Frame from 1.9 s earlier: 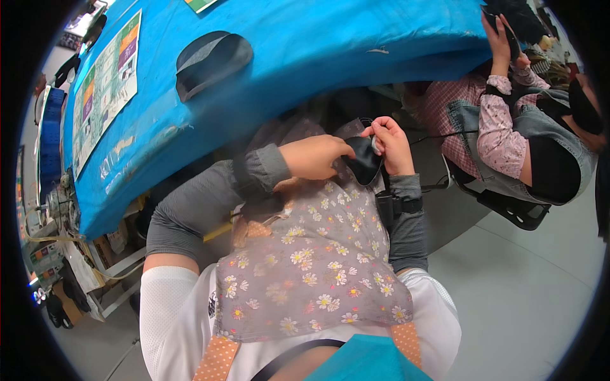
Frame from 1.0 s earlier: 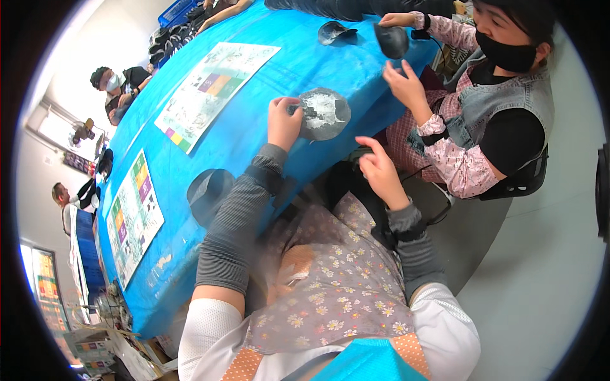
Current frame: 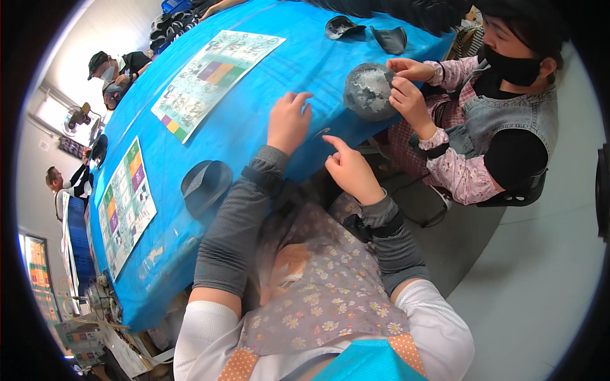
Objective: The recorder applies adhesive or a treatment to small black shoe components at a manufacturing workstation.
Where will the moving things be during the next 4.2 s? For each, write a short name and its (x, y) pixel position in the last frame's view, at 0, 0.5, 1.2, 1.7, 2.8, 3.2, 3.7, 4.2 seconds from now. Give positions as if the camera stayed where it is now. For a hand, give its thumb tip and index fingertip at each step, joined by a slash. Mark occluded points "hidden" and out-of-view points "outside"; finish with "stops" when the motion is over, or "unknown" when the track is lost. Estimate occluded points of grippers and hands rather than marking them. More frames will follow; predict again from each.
small white wad of tape: hidden (346, 148) (278, 177) (283, 177) (266, 196) (292, 202) (307, 213) (298, 219)
left hand: (308, 103)/(312, 92) (339, 138)/(341, 121) (270, 184)/(268, 172) (261, 185)/(264, 177) (257, 193)/(267, 187) (280, 202)/(289, 190) (292, 222)/(300, 207) (288, 224)/(291, 214)
right hand: (332, 156)/(328, 135) (346, 147)/(350, 118) (328, 140)/(299, 139) (300, 162)/(296, 159) (284, 191)/(282, 177) (301, 193)/(299, 187) (317, 202)/(312, 195) (318, 200)/(307, 184)

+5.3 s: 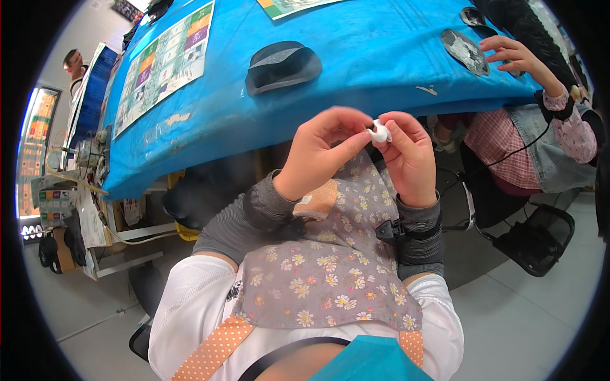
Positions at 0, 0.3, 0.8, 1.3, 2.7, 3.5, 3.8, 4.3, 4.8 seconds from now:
small white wad of tape: (379, 132) (375, 130) (343, 123) (314, 119) (385, 120) (376, 118) (387, 122) (368, 128) (368, 125)
thin whitish tape scrap: (427, 90) (427, 90) (427, 90) (425, 90) (384, 137) hidden hidden hidden hidden
left hand: (366, 137)/(367, 117) (364, 135)/(362, 110) (350, 125)/(352, 116) (308, 112)/(318, 100) (376, 116)/(382, 109) (365, 112)/(368, 91) (380, 141)/(384, 106) (366, 126)/(368, 122) (354, 120)/(364, 109)
right hand: (392, 122)/(384, 114) (377, 130)/(370, 129) (377, 116)/(354, 128) (439, 95)/(440, 92) (396, 126)/(399, 121) (379, 128)/(385, 112) (388, 123)/(390, 123) (386, 119)/(376, 120) (377, 127)/(378, 118)

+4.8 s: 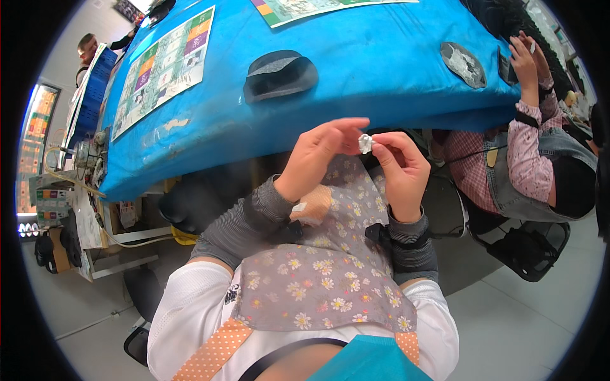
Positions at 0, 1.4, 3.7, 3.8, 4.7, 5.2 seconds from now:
curved black shoe piece: (280, 75) (280, 75) (316, 164) (316, 164) (318, 153) (321, 158)
small white wad of tape: (365, 143) (438, 159) (348, 58) stops
left hand: (352, 137)/(362, 126) (326, 149)/(334, 142) (302, 137)/(300, 126) (302, 136)/(301, 126) (310, 133)/(291, 120) (313, 146)/(294, 118)
right hand: (373, 144)/(375, 135) (444, 151)/(441, 148) (330, 131)/(322, 116) (328, 130)/(321, 116) (330, 132)/(363, 136) (333, 141)/(367, 142)

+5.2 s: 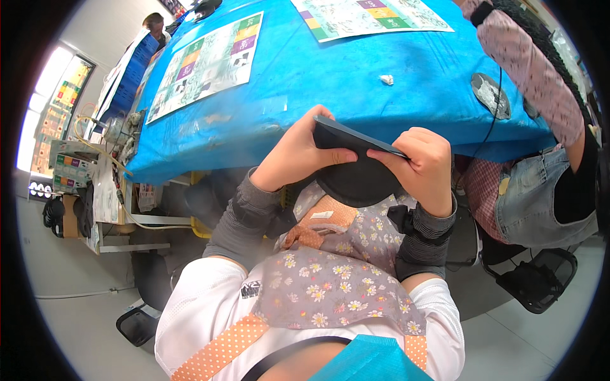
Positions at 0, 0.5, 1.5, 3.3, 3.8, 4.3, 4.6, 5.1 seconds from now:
curved black shoe piece: (358, 164) (358, 159) (355, 150) (355, 95) (328, 99) (352, 123) (364, 154) (360, 173)
left hand: (351, 153)/(336, 126) (328, 141)/(336, 123) (323, 121)/(327, 155) (352, 130)/(349, 145) (325, 118)/(330, 127) (339, 139)/(337, 148) (342, 168)/(330, 169) (337, 182)/(322, 182)
right hand: (370, 150)/(400, 155) (379, 141)/(403, 151) (380, 156)/(400, 159) (374, 110)/(374, 132) (417, 122)/(407, 147) (431, 132)/(421, 141) (370, 146)/(386, 111) (362, 158)/(376, 130)

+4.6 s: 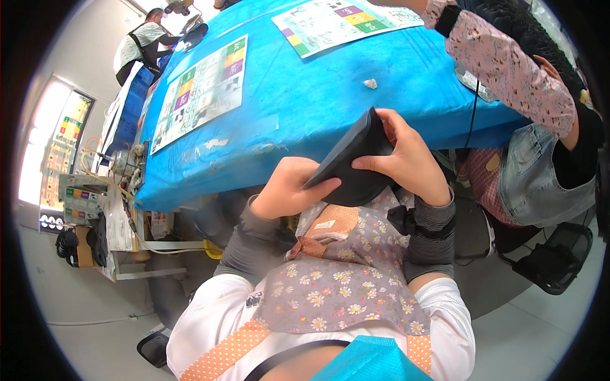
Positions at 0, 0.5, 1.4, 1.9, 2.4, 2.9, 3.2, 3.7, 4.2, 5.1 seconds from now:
curved black shoe piece: (355, 162) (354, 181) (349, 172) (349, 169) (350, 175) (346, 183) (348, 191) (340, 167) (343, 155) (350, 159)
left hand: (335, 179)/(324, 181) (332, 192)/(318, 194) (311, 153)/(319, 168) (325, 153)/(331, 145) (332, 152)/(336, 143) (333, 151)/(333, 147) (340, 158)/(340, 153) (311, 139)/(317, 145) (289, 134)/(306, 149) (323, 153)/(334, 172)
right hand: (359, 154)/(370, 117) (353, 167)/(364, 137) (371, 146)/(365, 162) (367, 149)/(369, 165) (364, 149)/(368, 150) (360, 155)/(359, 148) (354, 156)/(356, 150) (368, 141)/(380, 149) (376, 140)/(384, 159) (362, 142)/(363, 138)

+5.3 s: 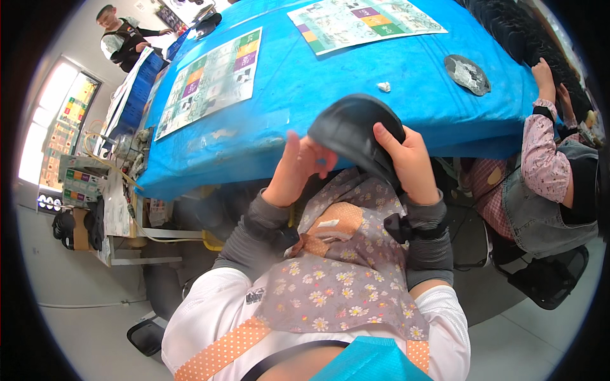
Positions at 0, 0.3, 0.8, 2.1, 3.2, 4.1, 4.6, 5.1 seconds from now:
curved black shoe piece: (360, 136) (319, 127) (321, 121) (325, 126) (319, 126) stops
small white wad of tape: (383, 87) (383, 87) (388, 90) (318, 141) (319, 140) (309, 145) stops
left hand: (291, 128)/(337, 132) (326, 148)/(317, 120) (307, 118)/(306, 107) (313, 134)/(302, 124) (310, 131)/(298, 121) (308, 130)/(296, 119) (310, 134)/(300, 124) (309, 134)/(299, 125)
right hand: (377, 123)/(369, 131) (347, 128)/(348, 147) (384, 89)/(386, 84) (338, 150)/(326, 138) (339, 148)/(326, 138) (331, 151)/(316, 142) (333, 155)/(318, 145) (329, 162)/(312, 150)

